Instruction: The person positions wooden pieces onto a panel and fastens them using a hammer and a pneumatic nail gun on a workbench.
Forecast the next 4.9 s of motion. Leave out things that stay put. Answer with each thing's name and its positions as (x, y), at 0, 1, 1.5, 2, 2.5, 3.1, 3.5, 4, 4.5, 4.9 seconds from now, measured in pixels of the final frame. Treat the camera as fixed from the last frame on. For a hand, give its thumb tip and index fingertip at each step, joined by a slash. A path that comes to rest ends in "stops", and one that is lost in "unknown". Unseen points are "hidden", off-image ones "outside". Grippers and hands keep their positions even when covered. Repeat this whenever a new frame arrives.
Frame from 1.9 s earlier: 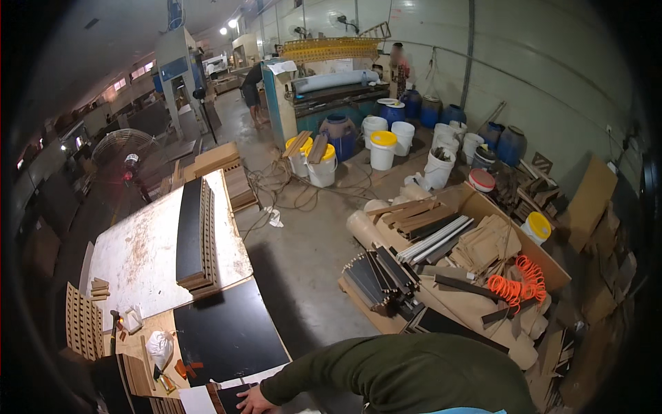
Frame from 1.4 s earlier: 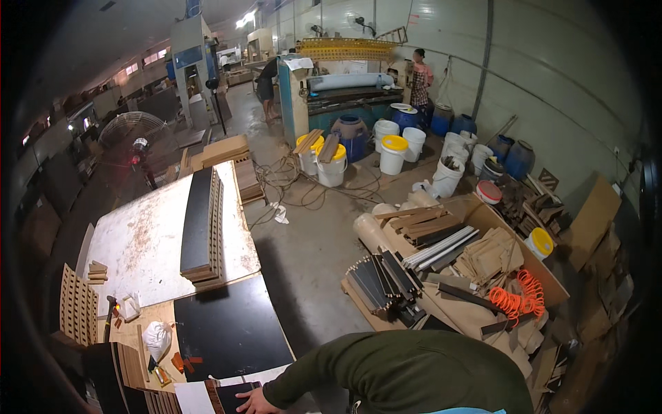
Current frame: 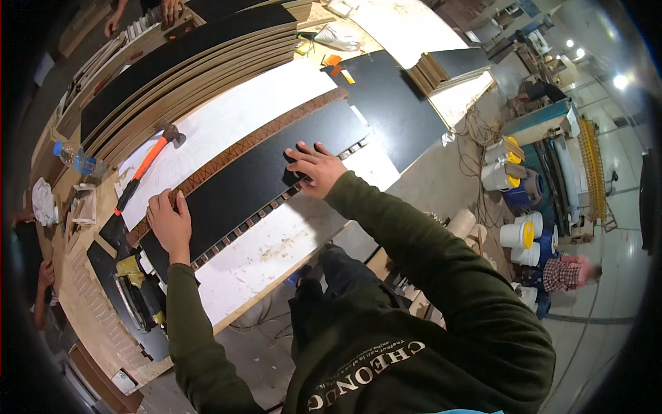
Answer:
left hand: (179, 195)/(168, 192) (179, 190)/(170, 192) (174, 197)/(165, 197) (180, 195)/(168, 193) (182, 195)/(171, 193) (177, 295)/(166, 283) (181, 327)/(171, 314) (183, 346)/(173, 334) (183, 348)/(172, 337) (177, 351)/(170, 340)
right hand: (307, 184)/(293, 170) (281, 199)/(269, 182) (263, 211)/(248, 194) (259, 218)/(243, 197) (248, 225)/(229, 210) (237, 237)/(218, 220) (224, 245)/(207, 234) (212, 251)/(195, 241) (198, 263)/(182, 254) (182, 276)/(173, 266)

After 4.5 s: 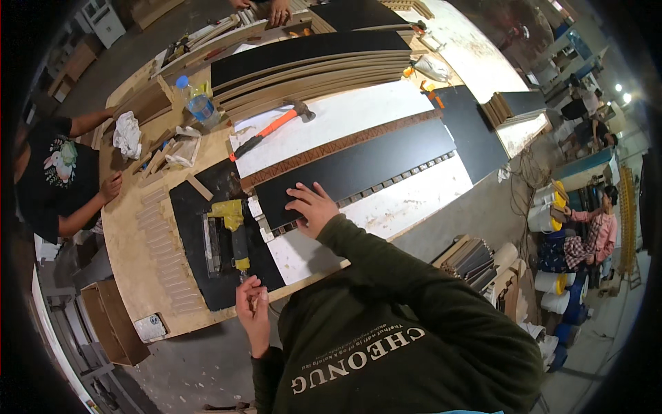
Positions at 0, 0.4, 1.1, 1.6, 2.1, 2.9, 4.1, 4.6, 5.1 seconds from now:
left hand: (265, 292)/(255, 280) (255, 295)/(248, 284) (248, 261)/(244, 249) (228, 300)/(222, 291) (261, 271)/(257, 261) unknown
right hand: (301, 221)/(290, 208) (276, 231)/(270, 220) outside/(228, 405) outside outside (441, 240)/(438, 228) (554, 157)/(547, 145) (505, 119)/(502, 114) (524, 206)/(520, 198)

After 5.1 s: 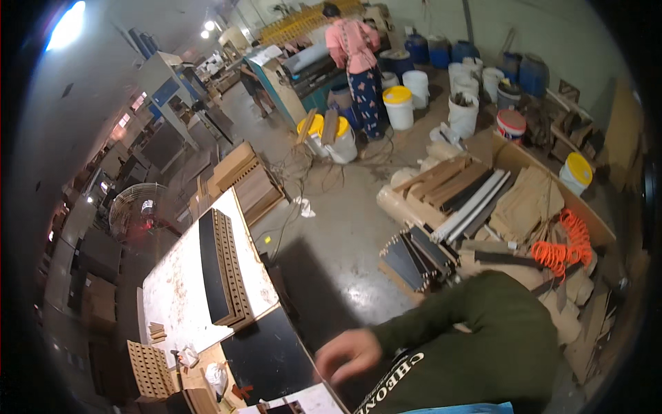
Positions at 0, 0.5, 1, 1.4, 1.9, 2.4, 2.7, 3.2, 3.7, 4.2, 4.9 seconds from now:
right hand: (333, 360)/(326, 355) (391, 291)/(387, 285) (378, 248)/(377, 240) (368, 156)/(369, 151) (381, 355)/(382, 358) (383, 338)/(383, 339) (361, 227)/(361, 223) (322, 98)/(329, 100) (283, 101)/(290, 102) (186, 225)/(189, 222) (305, 261)/(306, 261)

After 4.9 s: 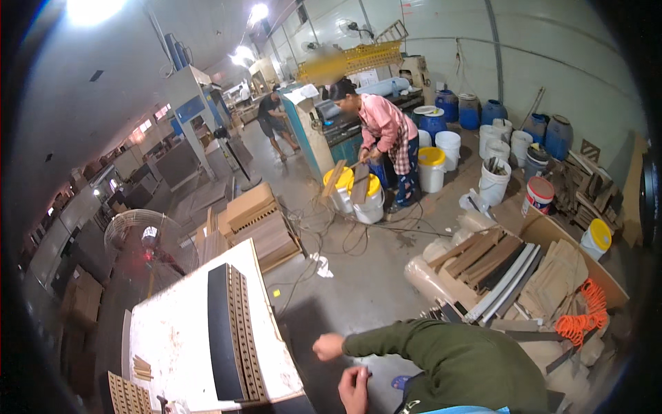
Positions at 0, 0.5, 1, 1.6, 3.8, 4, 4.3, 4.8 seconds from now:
left hand: (365, 371)/(367, 369) outside unknown
right hand: (321, 354)/(321, 352) (289, 369)/(297, 371) outside outside outside unknown

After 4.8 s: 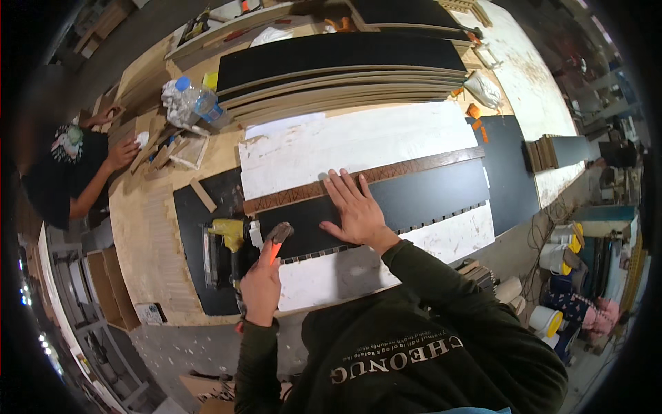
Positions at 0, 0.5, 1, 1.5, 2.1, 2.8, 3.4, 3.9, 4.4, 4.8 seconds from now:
claw hammer with orange and black handle: (270, 260) (311, 134) stops
yellow and black pneumatic nail gun: (224, 252) (224, 252) (202, 279) (228, 247) (224, 239) (231, 230) (243, 225) (254, 219) (264, 214) (273, 210)
left hand: (276, 259)/(266, 236) (265, 213)/(247, 191) (210, 286)/(203, 279) (236, 254)/(234, 254) (235, 242)/(231, 238) (243, 235)/(238, 230) (254, 232)/(249, 227) (266, 227)/(261, 220) (277, 223)/(270, 215) (287, 219)/(279, 213)
right hand: (324, 222)/(332, 177) (332, 222)/(337, 178) (324, 221)/(330, 179) (409, 190)/(435, 149) (420, 199)/(433, 153) (417, 197)/(431, 152) stops

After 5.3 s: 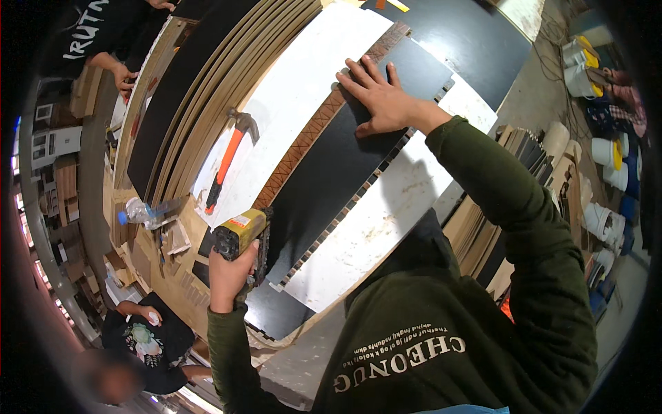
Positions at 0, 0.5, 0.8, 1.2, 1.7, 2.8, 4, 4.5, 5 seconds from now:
yellow and black pneumatic nail gun: (244, 239) (240, 235) (247, 228) (251, 225) (255, 216) (274, 211) (284, 202) (291, 188) (293, 183)
left hand: (256, 243)/(251, 241) (251, 240)/(246, 238) (258, 232)/(253, 229) (261, 230)/(256, 226) (268, 219)/(262, 218) (285, 207)/(279, 212) (294, 199)/(289, 202) (304, 184)/(295, 187) (307, 180)/(297, 181)
right hand: (362, 130)/(341, 75) (361, 132)/(341, 76) (361, 133)/(340, 76) (360, 134)/(340, 76) (357, 134)/(338, 78) (416, 75)/(408, 48) (424, 77)/(405, 56) (423, 76)/(404, 56) unknown

